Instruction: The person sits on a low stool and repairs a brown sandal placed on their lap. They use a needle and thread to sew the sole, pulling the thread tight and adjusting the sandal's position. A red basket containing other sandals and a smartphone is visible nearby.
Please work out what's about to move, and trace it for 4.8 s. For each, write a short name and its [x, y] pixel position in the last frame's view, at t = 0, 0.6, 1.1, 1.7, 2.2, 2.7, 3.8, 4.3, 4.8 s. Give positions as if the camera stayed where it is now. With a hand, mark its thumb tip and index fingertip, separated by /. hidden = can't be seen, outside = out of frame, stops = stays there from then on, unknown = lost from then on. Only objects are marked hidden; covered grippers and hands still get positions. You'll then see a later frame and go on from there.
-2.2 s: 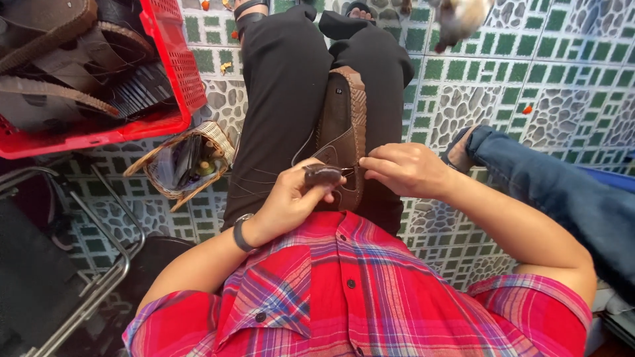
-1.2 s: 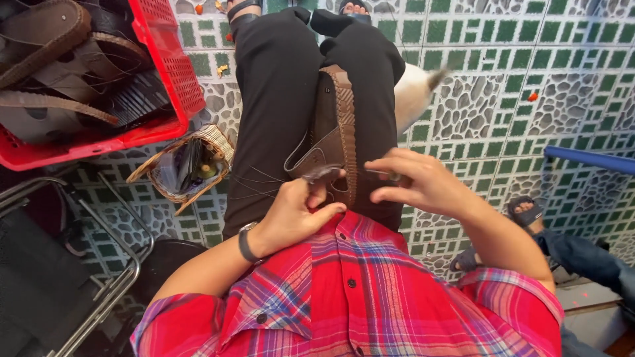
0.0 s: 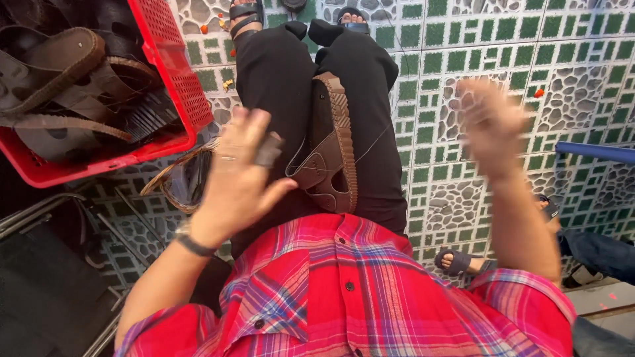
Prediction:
brown sandal: [328, 144] [328, 144] [328, 144] [331, 128] [342, 100] [372, 116] [373, 112] [335, 96] [323, 103]
sewing needle: hidden [375, 172] [356, 197] [330, 163] [363, 138] hidden hidden [342, 167] [333, 168]
thin dark thread: [372, 147] [384, 114] [340, 170] hidden hidden hidden [271, 152] [388, 139] [382, 139]
left hand: [284, 172]/[265, 139] [324, 175]/[346, 188] [331, 143]/[329, 170] [399, 282]/[384, 264] [313, 137]/[288, 75] [360, 182]/[340, 115] [352, 177]/[338, 120] [337, 135]/[327, 90] [333, 131]/[332, 126]
right hand: [468, 101]/[464, 86] [374, 165]/[359, 138] [353, 172]/[337, 161] [336, 163]/[347, 163] [374, 145]/[366, 138] [400, 157]/[401, 150] [391, 164]/[386, 156] [356, 157]/[350, 142] [348, 165]/[339, 143]

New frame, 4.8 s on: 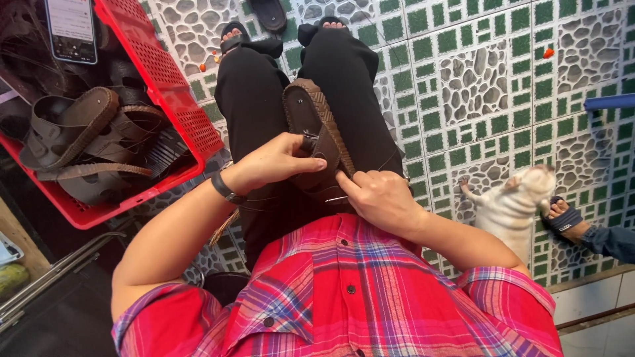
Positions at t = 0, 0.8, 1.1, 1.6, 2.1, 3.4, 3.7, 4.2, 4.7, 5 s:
brown sandal: [316, 141] [316, 145] [316, 157] [316, 157] [313, 159] [315, 147] [316, 149] [318, 142] [329, 147] [329, 147]
sewing needle: [336, 198] [347, 194] [392, 172] [342, 171] [338, 175] hidden hidden hidden [387, 162] [385, 160]
thin dark thread: [377, 164] [364, 147] [359, 141] [348, 150] [254, 186] hidden hidden hidden [358, 166] [361, 165]
left hand: [328, 166]/[328, 161] [330, 189]/[309, 181] [216, 125]/[172, 130] [303, 197]/[278, 145] [328, 197]/[315, 156] [302, 159]/[309, 157] [303, 164]/[306, 162] [301, 153]/[307, 155] [304, 165]/[298, 126] [347, 162]/[331, 130]
right hand: [350, 193]/[337, 175] [359, 192]/[343, 176] [383, 179]/[382, 149] [361, 168]/[340, 162] [353, 174]/[337, 169] [343, 164]/[346, 160] [340, 165]/[342, 162] [434, 132]/[393, 118] [374, 168]/[369, 168] [374, 164]/[368, 165]

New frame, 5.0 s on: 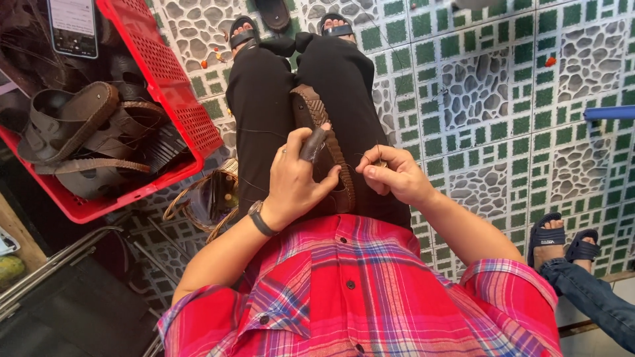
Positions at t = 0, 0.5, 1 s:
brown sandal: [322, 149] [322, 149] [333, 140]
sewing needle: [377, 165] [364, 169] [351, 173]
thin dark thread: [352, 169] [362, 158] hidden
left hand: [339, 166]/[323, 132] [338, 167]/[316, 117] [317, 155]/[324, 132]
right hand: [366, 168]/[360, 169] [388, 149]/[380, 157] [364, 171]/[361, 173]

